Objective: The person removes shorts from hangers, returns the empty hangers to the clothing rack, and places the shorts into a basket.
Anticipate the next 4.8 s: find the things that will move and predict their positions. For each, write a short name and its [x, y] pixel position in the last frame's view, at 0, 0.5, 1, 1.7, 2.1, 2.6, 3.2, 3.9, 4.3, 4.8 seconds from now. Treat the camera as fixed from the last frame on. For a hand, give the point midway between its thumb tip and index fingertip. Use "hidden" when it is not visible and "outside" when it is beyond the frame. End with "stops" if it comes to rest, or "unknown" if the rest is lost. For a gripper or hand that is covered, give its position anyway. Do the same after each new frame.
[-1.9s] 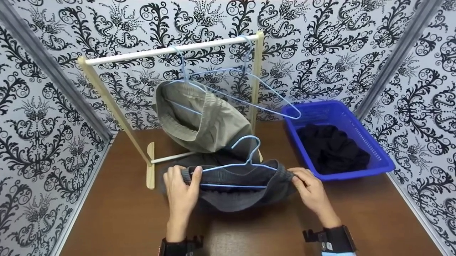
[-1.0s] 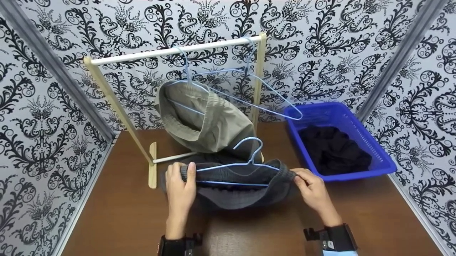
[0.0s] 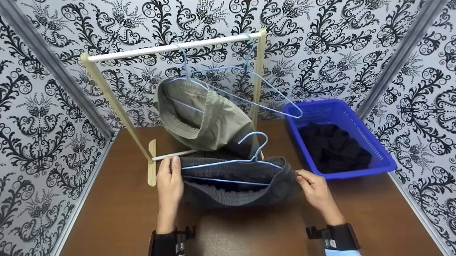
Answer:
light blue wire hanger: [244, 170] [246, 170] [248, 169] [249, 168] [247, 166] [246, 163] stops
left hand: [178, 164] [174, 163] [176, 157] [174, 154] [174, 156] [180, 155] [190, 158] [200, 161] [202, 163] [184, 161]

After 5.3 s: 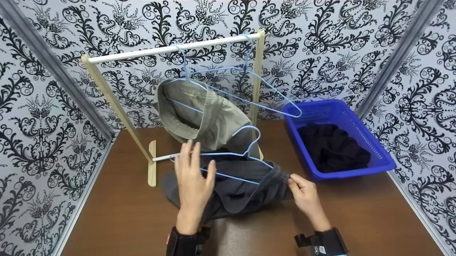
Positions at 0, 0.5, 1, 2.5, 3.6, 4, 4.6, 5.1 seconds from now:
light blue wire hanger: [241, 165] [239, 168] [237, 172] [231, 172] [221, 170] stops
left hand: [207, 154] [227, 160] [230, 163] [220, 166] [208, 164] stops
right hand: [290, 185] [289, 184] [288, 181] [290, 177] [294, 176] [296, 178] [298, 181] [294, 186]

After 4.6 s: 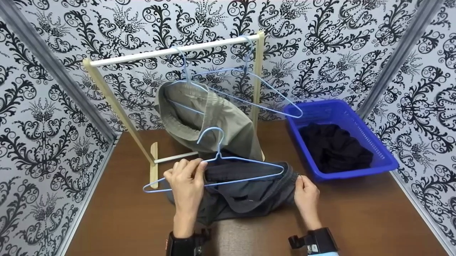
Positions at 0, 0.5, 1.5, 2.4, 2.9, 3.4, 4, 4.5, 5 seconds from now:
light blue wire hanger: [219, 168] [220, 168] [224, 171] [234, 173] [239, 175] [243, 172] [255, 152] [262, 146] [271, 137]
left hand: [206, 164] [209, 164] [216, 167] [226, 169] [231, 170] [233, 165] [227, 160] [223, 159] [222, 160]
right hand: [300, 182] [296, 187] [296, 179] [285, 179] [284, 184] [289, 183] [297, 180] [302, 178] [309, 174]

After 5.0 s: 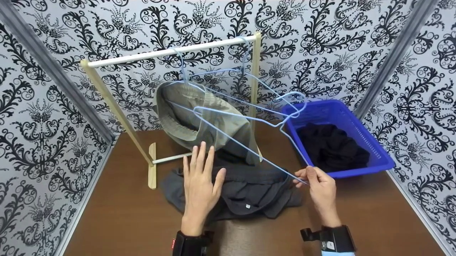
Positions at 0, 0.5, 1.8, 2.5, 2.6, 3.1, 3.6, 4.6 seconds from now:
light blue wire hanger: [268, 137] [279, 127] [265, 101] [246, 92] [244, 90] [240, 85] stops
right hand: [306, 173] [314, 169] [309, 141] [295, 123] [294, 121] [287, 112] [285, 111] [288, 139]

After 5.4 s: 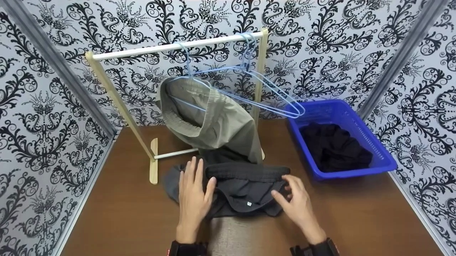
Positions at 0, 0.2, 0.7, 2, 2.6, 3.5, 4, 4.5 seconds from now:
left hand: [210, 171] [210, 171] [210, 172] [217, 181] [217, 185] [213, 186] stops
right hand: [280, 185] [273, 191] [259, 197] [239, 185] [227, 180] [225, 187] [230, 186] [236, 186]

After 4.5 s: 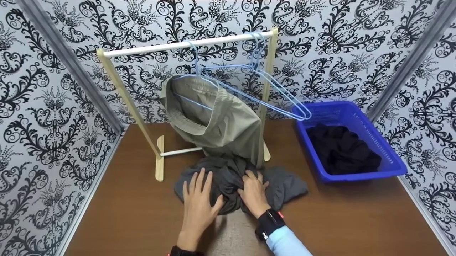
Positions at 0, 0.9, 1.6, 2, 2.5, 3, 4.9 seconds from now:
dark gray shorts: [238, 186] [251, 188] [263, 187] [272, 186] [288, 176] [304, 165] hidden
left hand: [217, 186] [217, 182] [224, 183] [229, 183] [237, 181] [240, 182] [243, 179]
right hand: [241, 186] [268, 185] [291, 178] [301, 175] unknown

